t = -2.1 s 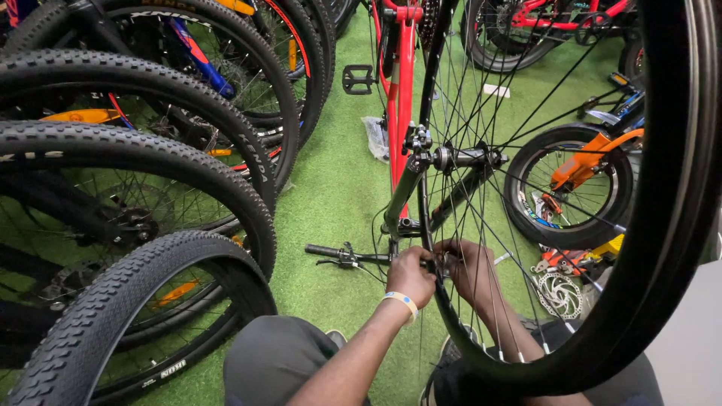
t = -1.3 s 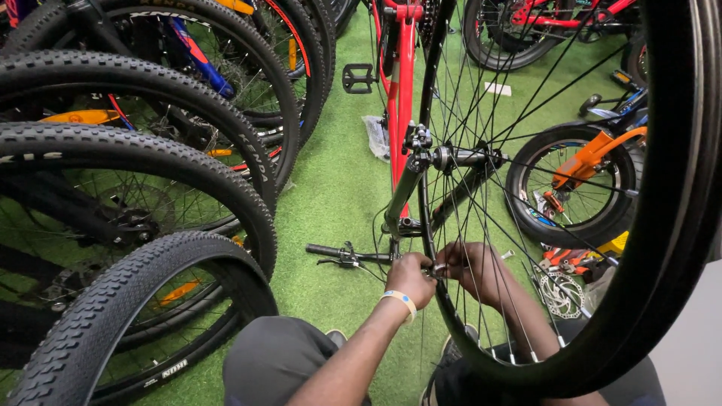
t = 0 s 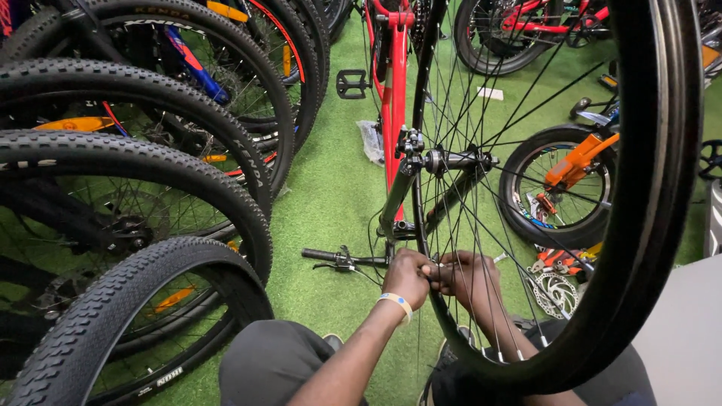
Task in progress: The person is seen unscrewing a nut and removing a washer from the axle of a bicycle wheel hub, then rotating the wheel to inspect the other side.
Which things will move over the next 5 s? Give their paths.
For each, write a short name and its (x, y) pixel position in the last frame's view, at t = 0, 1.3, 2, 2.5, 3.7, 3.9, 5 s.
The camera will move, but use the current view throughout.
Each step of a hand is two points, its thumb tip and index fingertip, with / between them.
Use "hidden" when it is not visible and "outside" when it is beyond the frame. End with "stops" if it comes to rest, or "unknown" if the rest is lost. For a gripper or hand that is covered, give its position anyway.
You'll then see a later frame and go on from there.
left hand: (422, 273)/(436, 274) (427, 274)/(427, 263) (429, 283)/(431, 277) (436, 287)/(436, 282) (433, 275)/(435, 272) (425, 281)/(434, 270) (431, 276)/(427, 258)
right hand: (433, 273)/(434, 265) (451, 272)/(443, 263) (440, 272)/(433, 267) (433, 270)/(428, 267) (436, 274)/(441, 268) (430, 273)/(438, 268) (436, 274)/(435, 271)

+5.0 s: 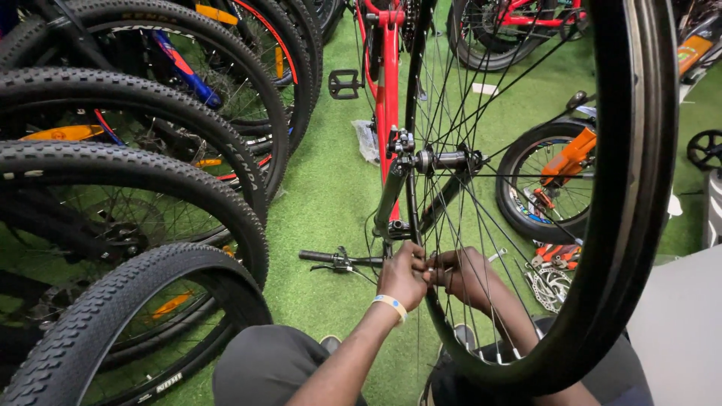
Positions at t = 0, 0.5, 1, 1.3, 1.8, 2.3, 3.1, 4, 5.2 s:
black spoked bicycle wheel without tire: (449, 160) (448, 161) (447, 161) (442, 160) (458, 164) (444, 158) (441, 159) (440, 160) (468, 163)
small silver spoke wrench: (431, 271) (431, 274) (435, 271) (475, 256) (504, 205) (510, 204) (501, 212) (501, 212) (495, 210)
left hand: (426, 276)/(422, 258) (422, 277)/(418, 271) (430, 273)/(424, 258) (417, 272)/(422, 263) (446, 327)/(466, 332) (398, 259)/(389, 253) (400, 260)/(396, 254) (407, 267)/(403, 260) (485, 297)/(480, 293)
right hand: (430, 274)/(430, 270) (444, 271)/(437, 271) (446, 286)/(442, 289) (471, 249)/(473, 251) (503, 208)/(505, 201) (510, 206)/(512, 196) (516, 206)/(516, 210) (513, 207)/(513, 210) (517, 208)/(503, 206)

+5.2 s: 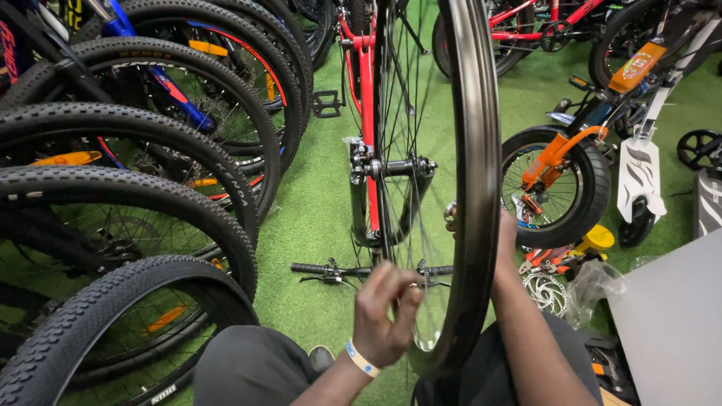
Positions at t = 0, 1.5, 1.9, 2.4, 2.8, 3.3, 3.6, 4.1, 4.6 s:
small silver spoke wrench: (450, 212) (449, 213) (447, 218) (447, 215) (446, 216) (439, 221) stops
left hand: (417, 287)/(420, 287) (390, 265)/(399, 278) (389, 260)/(381, 248) (422, 288)/(408, 304) (390, 259)/(403, 282) (386, 251)/(374, 230) (397, 255)/(387, 223) (403, 260)/(393, 236) (405, 254)/(406, 254)
right hand: (470, 210)/(457, 208) (447, 212)/(452, 202) (449, 213)/(450, 207) (451, 212)/(452, 208) (451, 212)/(455, 206) (441, 220)/(448, 209) (437, 218)/(444, 209) stops

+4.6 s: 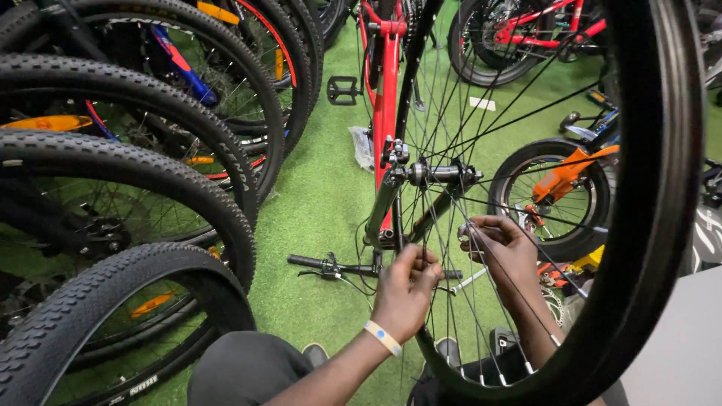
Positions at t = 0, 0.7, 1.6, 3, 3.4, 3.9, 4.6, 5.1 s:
small silver spoke wrench: (465, 233) (431, 261) (418, 284) (415, 287) (417, 281) (421, 278) (425, 285) (420, 277)
left hand: (437, 267)/(438, 267) (413, 260)/(418, 253) (407, 285)/(403, 276) (411, 295)/(408, 291) (418, 283)/(407, 280) (418, 279)/(404, 279) (413, 288)/(405, 277) (418, 275)/(407, 276)
right hand: (469, 229)/(471, 222) (423, 262)/(423, 249) (414, 285)/(405, 277) (423, 286)/(414, 285) (428, 280)/(415, 284) (420, 281)/(411, 280) (416, 301)/(410, 284) (428, 278)/(418, 280)

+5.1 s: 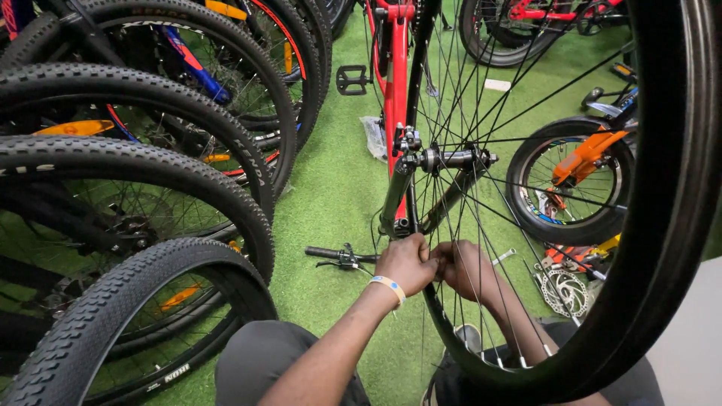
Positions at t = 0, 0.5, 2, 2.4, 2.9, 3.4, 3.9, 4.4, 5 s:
left hand: (436, 263)/(424, 264) (430, 269)/(418, 268) (423, 274)/(417, 263) (426, 281)/(418, 250) (423, 272)/(422, 258) (433, 280)/(425, 259) (433, 273)/(421, 251) (434, 269)/(418, 249) (418, 274)/(411, 273)
right hand: (446, 266)/(436, 268) (436, 269)/(428, 266) (438, 264)/(438, 261) (441, 280)/(434, 274) (426, 277)/(426, 268) (429, 276)/(426, 264) (431, 270)/(421, 260) (432, 264)/(418, 256) (426, 266)/(409, 260)

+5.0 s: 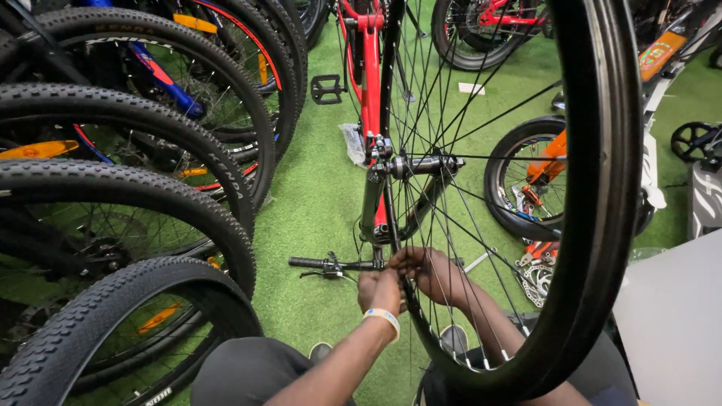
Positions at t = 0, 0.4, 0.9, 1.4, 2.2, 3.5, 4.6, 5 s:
small silver spoke wrench: (404, 271) (405, 248) (427, 252) (413, 268) (407, 269) stops
left hand: (397, 278)/(390, 277) (400, 256)/(396, 245) (417, 257)/(417, 249) (409, 264)/(407, 261) (408, 260)/(406, 257) (411, 268)/(399, 261) (403, 282)/(400, 267) (413, 279)/(401, 261)
right hand: (403, 270)/(387, 264) (407, 252)/(409, 247) (425, 240)/(426, 239) (420, 267)/(420, 265) (418, 265)/(408, 268) (421, 266)/(411, 264) (411, 267)/(411, 271) (412, 278)/(406, 272)

